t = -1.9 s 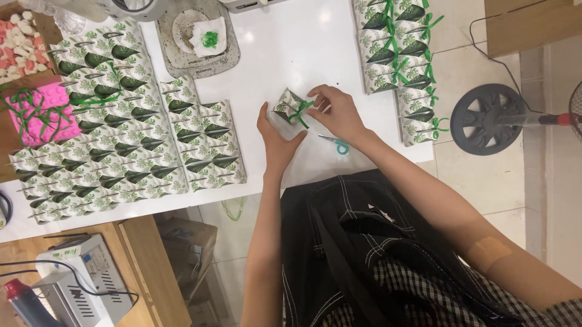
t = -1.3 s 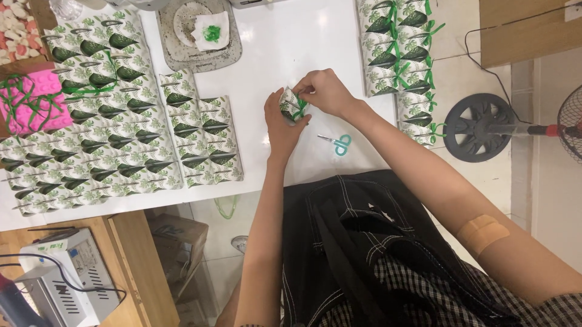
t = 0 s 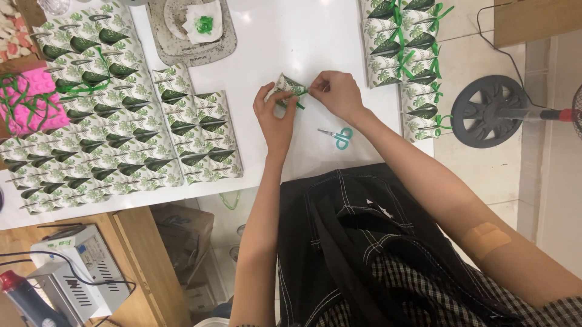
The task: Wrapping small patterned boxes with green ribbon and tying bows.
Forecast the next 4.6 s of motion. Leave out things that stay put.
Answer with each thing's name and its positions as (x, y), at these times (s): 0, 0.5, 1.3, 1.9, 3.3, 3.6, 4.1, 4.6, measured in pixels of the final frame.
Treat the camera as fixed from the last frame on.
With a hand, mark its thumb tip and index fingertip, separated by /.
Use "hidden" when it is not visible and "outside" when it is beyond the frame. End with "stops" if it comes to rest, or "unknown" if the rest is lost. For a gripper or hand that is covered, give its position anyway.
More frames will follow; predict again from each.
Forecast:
left hand: (296, 100)/(291, 96) (309, 110)/(278, 77) (308, 106)/(289, 83) (309, 115)/(274, 84) (288, 102)/(284, 107) (295, 115)/(279, 94) (287, 107)/(286, 103) (284, 104)/(284, 103)
right hand: (311, 91)/(314, 89) (313, 109)/(317, 107) (308, 119)/(312, 116) (318, 98)/(313, 84) (306, 101)/(311, 91) (309, 106)/(304, 97) (309, 105)/(308, 101) (305, 92)/(308, 89)

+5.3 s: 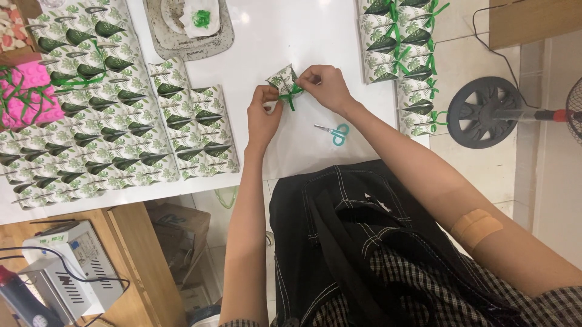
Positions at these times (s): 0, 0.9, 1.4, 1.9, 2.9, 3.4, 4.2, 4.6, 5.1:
leaf-patterned box with green bow: (285, 83) (287, 83) (287, 84) (289, 85) (295, 93) (326, 102) (387, 101) stops
left hand: (281, 100)/(278, 94) (296, 94)/(282, 71) (295, 95)/(282, 71) (295, 97)/(282, 71) (283, 101)/(295, 74) (327, 119)/(317, 91) (383, 116)/(377, 89) (382, 114)/(365, 86) (385, 112)/(363, 81)
right hand: (299, 81)/(302, 82) (299, 108)/(304, 101) (289, 112)/(300, 103) (301, 109)/(311, 103) (350, 139)/(351, 132) (437, 123)/(435, 115) (431, 90)/(434, 80) (429, 95)/(437, 84) (422, 103)/(436, 76)

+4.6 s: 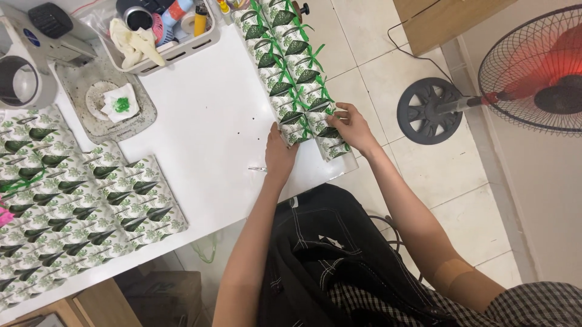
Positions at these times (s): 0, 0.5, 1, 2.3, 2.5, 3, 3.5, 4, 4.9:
left hand: (297, 144)/(274, 123) (298, 142)/(269, 119) (302, 146)/(273, 123) (316, 158)/(287, 147) (306, 152)/(270, 134) (300, 151)/(266, 124) (303, 152)/(265, 121) (302, 150)/(263, 112) (298, 148)/(260, 117)
right hand: (329, 118)/(339, 105) (326, 126)/(334, 99) (320, 133)/(329, 94) (334, 148)/(347, 123) (330, 145)/(347, 113) (315, 137)/(327, 96) (314, 136)/(324, 100) (308, 135)/(314, 86) (322, 138)/(326, 89)

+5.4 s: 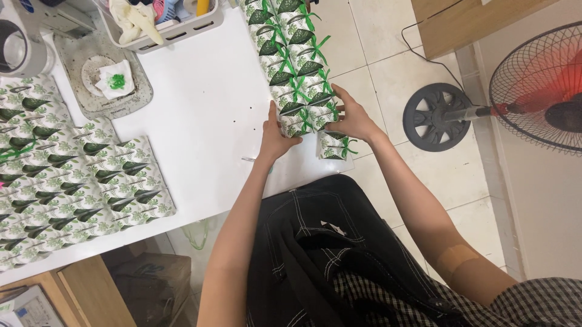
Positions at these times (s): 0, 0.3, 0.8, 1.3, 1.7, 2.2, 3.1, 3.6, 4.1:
leaf-patterned box with green bow: (333, 146) (333, 146) (334, 146) (337, 145) (338, 128) stops
bunch of green ribbons: (14, 152) (14, 152) (14, 152) (14, 152) (14, 152) (14, 152) outside outside outside
left hand: (300, 142)/(268, 101) (299, 148)/(268, 131) (330, 170)/(316, 145) (335, 171)/(320, 145) (311, 174)/(302, 160) (150, 198)/(152, 186) (26, 166)/(25, 162) outside outside
right hand: (327, 129)/(333, 83) (337, 126)/(353, 96) (348, 129)/(342, 133) (351, 129)/(344, 134) (361, 110)/(366, 99) (141, 167)/(135, 161) (63, 179)/(59, 177) (78, 183)/(80, 181) (131, 178)/(130, 175)

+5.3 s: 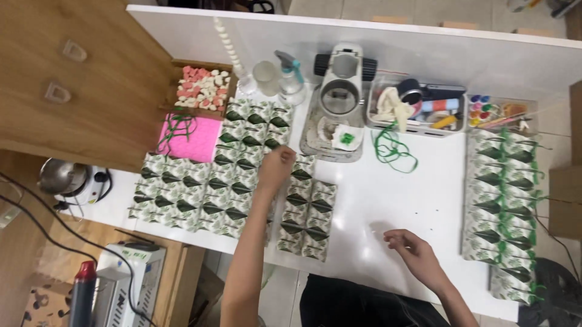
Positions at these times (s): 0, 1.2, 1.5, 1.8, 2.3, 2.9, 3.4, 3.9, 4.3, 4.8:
leaf-patterned box: (324, 193) (324, 193) (324, 193) (324, 193) (324, 193) (324, 193) (311, 182) (368, 204) (372, 209) (372, 209)
single green ribbon: hidden (210, 110) (343, 108) (408, 137) (377, 147) (377, 147) (377, 147) (390, 149) (390, 150) (443, 200)
left hand: (291, 156)/(292, 153) (197, 110)/(202, 101) (349, 105)/(344, 100) (424, 138)/(422, 135) (378, 188)/(370, 169) (324, 233)/(319, 233) (308, 184)/(307, 192) (375, 203)/(370, 210) (377, 217)/(369, 229) (369, 226)/(363, 223)
right hand: (391, 241)/(385, 236) (344, 236)/(341, 231) (382, 242)/(378, 235) (438, 267)/(430, 257) (445, 270)/(434, 262) (392, 216)/(386, 211) (398, 184)/(391, 182) (396, 148)/(401, 151) (398, 148)/(402, 149) (444, 183)/(441, 181)

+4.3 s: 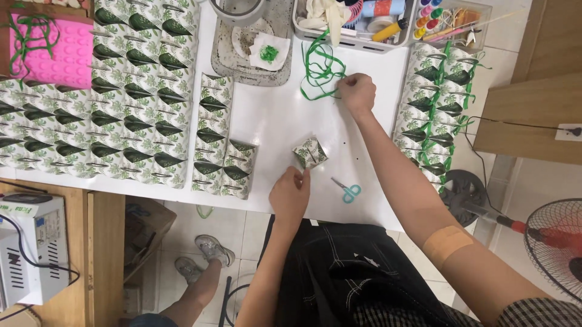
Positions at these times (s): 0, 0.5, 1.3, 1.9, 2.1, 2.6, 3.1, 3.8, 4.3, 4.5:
single green ribbon: (335, 84) (376, 148) (320, 145) (311, 149) (316, 148) (315, 149) (314, 150) (314, 157) stops
left hand: (309, 170)/(301, 182) (301, 180)/(296, 177) (311, 172)/(307, 158) (309, 168)/(304, 163) (299, 171)/(295, 168) (310, 164)/(304, 155) (280, 181)/(275, 181) (314, 193)/(318, 186) (314, 183)/(318, 180) (317, 187)/(321, 181)
right hand: (341, 84)/(345, 86) (376, 138)/(373, 135) (329, 147)/(333, 148) (318, 159)/(319, 157) (326, 161)/(325, 154) (323, 157)/(320, 153) (348, 168)/(346, 162) (330, 184)/(326, 179) (327, 184)/(324, 184) (327, 186)/(322, 185)

